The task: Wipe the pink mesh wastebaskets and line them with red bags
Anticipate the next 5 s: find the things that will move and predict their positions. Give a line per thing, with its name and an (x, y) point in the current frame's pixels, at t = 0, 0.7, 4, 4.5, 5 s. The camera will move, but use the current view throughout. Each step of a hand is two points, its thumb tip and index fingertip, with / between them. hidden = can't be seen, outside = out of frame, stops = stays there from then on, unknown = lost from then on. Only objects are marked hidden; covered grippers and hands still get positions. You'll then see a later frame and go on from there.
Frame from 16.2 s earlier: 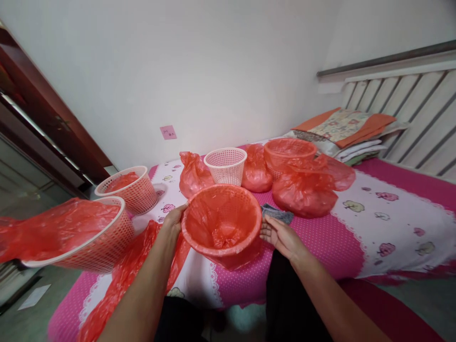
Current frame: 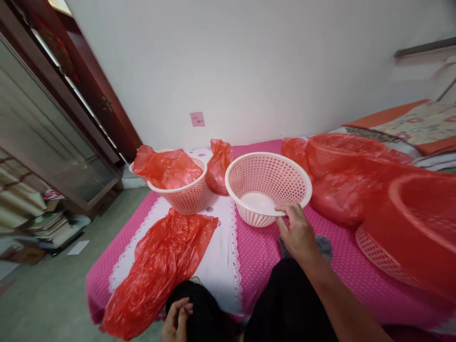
pale pink mesh wastebasket: (265, 188) (264, 211) stops
red plastic bag: (162, 266) (168, 256) (317, 336) (308, 332) (298, 327)
left hand: (188, 304)/(188, 302) (143, 287)/(133, 284) (177, 305)/(179, 280) unknown
right hand: (278, 215)/(273, 211) (292, 276)/(282, 260) outside/(353, 315) (360, 341)/(346, 264) (354, 284)/(347, 297)

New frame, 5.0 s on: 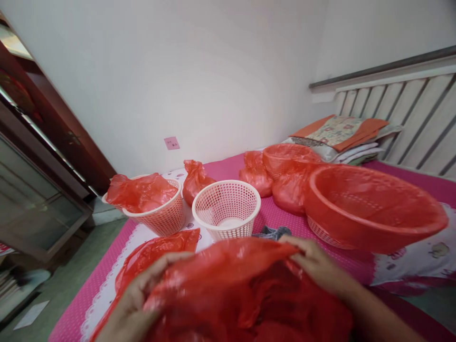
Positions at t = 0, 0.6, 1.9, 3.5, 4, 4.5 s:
red plastic bag: (246, 290) (216, 164) (223, 198) (219, 197) (215, 198) (210, 198)
left hand: (175, 279)/(177, 246) (133, 115)/(139, 125) (187, 205)/(187, 206) (188, 206)/(187, 198) unknown
right hand: (277, 248)/(279, 260) (268, 100)/(263, 111) (256, 191)/(261, 193) (242, 199)/(246, 201) (247, 182)/(251, 179) (233, 188)/(232, 194)

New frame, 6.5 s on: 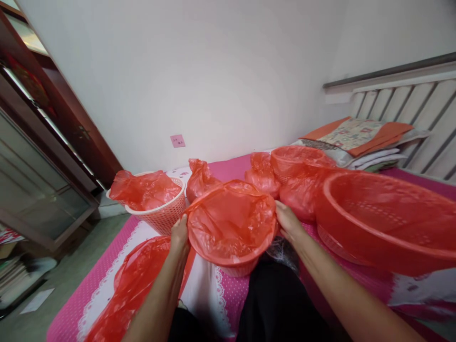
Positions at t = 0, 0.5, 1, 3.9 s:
pale pink mesh wastebasket: (234, 249) (234, 254) (235, 253) (231, 261)
red plastic bag: (232, 221) (232, 228) (234, 227) (230, 234)
right hand: (264, 203)/(264, 205) (266, 200)/(264, 204) (235, 185)/(239, 187) unknown

